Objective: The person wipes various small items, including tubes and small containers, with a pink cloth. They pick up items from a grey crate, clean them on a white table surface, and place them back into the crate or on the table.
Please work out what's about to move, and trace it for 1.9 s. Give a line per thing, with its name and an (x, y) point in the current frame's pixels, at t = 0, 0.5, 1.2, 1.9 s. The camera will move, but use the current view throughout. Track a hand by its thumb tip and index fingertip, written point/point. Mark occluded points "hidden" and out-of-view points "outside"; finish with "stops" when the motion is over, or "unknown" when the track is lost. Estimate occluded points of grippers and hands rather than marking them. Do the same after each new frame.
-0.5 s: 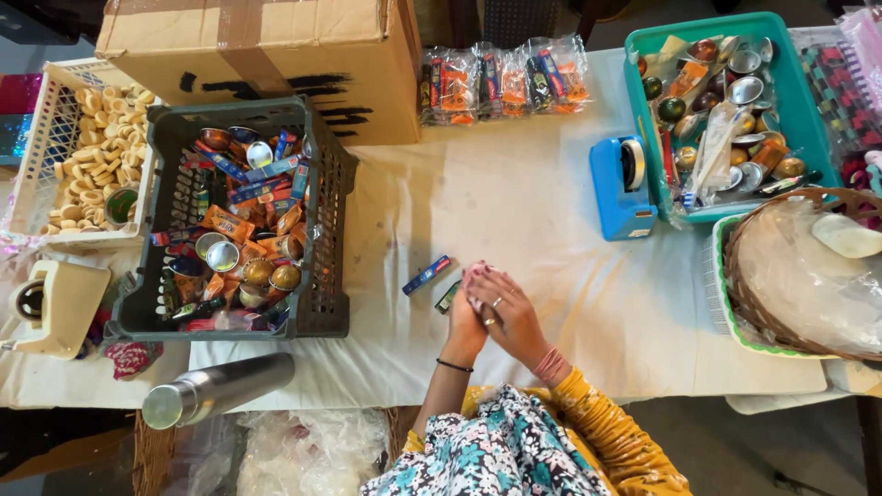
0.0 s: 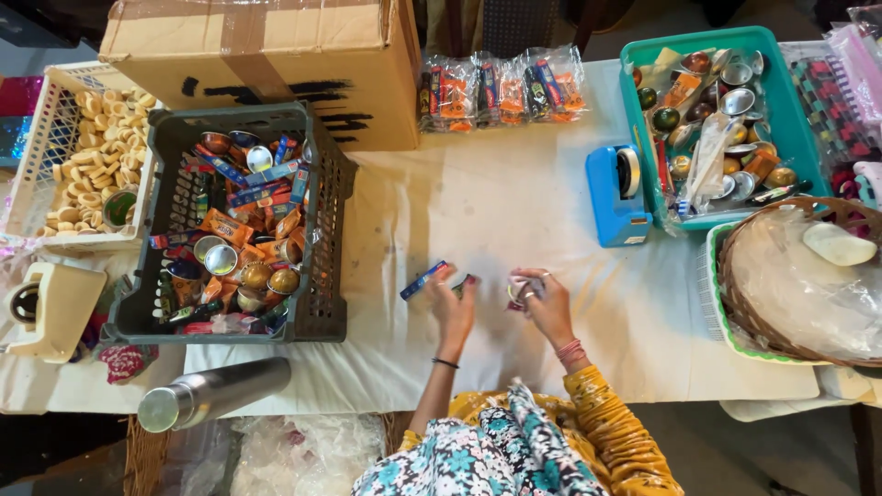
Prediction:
pink cloth: (518, 291) (511, 271) (529, 257) (528, 264)
small blue tube box with red end: (423, 280) (468, 268) (521, 287) (518, 284)
left hand: (470, 282)/(446, 270) (463, 288)/(453, 279) (519, 308)/(512, 295) (496, 288)/(485, 277)
right hand: (524, 288)/(518, 275) (530, 278)/(525, 266) (531, 268)/(534, 257) (552, 274)/(542, 283)

